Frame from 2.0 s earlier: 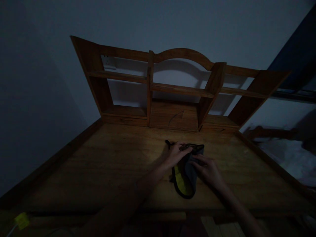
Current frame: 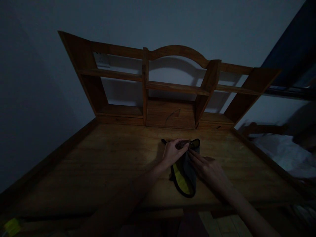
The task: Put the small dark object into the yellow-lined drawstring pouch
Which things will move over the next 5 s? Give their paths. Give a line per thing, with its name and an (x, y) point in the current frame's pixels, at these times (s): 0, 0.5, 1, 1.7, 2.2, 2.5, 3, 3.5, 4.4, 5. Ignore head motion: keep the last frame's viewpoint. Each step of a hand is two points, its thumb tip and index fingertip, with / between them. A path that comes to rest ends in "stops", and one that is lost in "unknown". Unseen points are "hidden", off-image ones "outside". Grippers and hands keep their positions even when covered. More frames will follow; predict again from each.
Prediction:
grey and yellow cloth pouch: (184, 169) (182, 170) (183, 170) (181, 166) (182, 162) stops
right hand: (196, 165)/(188, 154) (189, 167)/(182, 157) (194, 167)/(187, 158) (185, 163)/(184, 151) (184, 161)/(180, 149) (186, 161)/(184, 155) (187, 160)/(185, 148) (195, 159)/(186, 156) stops

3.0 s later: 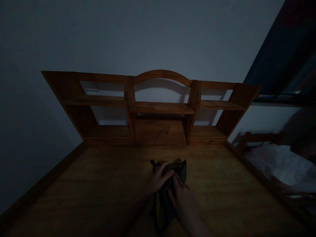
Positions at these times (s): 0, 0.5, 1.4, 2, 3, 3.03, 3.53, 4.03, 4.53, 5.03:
right hand: (173, 189)/(171, 174) (180, 188)/(171, 184) (178, 187)/(171, 182) (179, 187)/(171, 182) (183, 191)/(176, 183) (184, 191)/(178, 183) (187, 189)/(184, 180) (183, 189)/(180, 178) (184, 188)/(182, 178) (185, 187)/(182, 179)

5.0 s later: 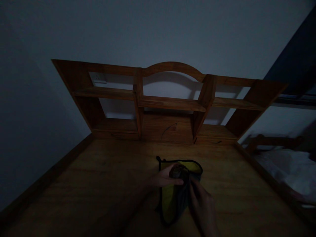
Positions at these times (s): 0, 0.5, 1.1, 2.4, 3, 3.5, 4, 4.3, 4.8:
left hand: (182, 185)/(184, 167) (181, 174)/(182, 165) (178, 168)/(180, 162) (181, 180)/(182, 163) (184, 180)/(184, 164) (182, 178)/(185, 164) (184, 185)/(187, 171) (184, 184)/(187, 171) (182, 177)/(184, 170)
right hand: (192, 187)/(189, 178) (193, 188)/(188, 179) (193, 194)/(189, 180) unknown

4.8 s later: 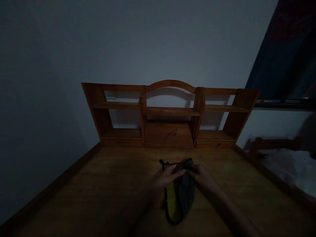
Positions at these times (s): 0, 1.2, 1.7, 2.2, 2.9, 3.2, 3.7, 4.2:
grey and yellow cloth pouch: (179, 192) (178, 183) stops
small dark shiny object: (180, 169) (172, 159) (175, 162) (173, 161) stops
left hand: (184, 171)/(187, 167) (169, 157)/(171, 156) (178, 162)/(176, 157) (175, 159)/(174, 157) (174, 159)/(173, 158) stops
right hand: (187, 170)/(184, 169) (181, 174)/(174, 167) (179, 175)/(174, 171) (180, 174)/(177, 173) (180, 176)/(177, 173) (180, 176)/(179, 175) (180, 173)/(174, 171) (180, 175)/(173, 171)

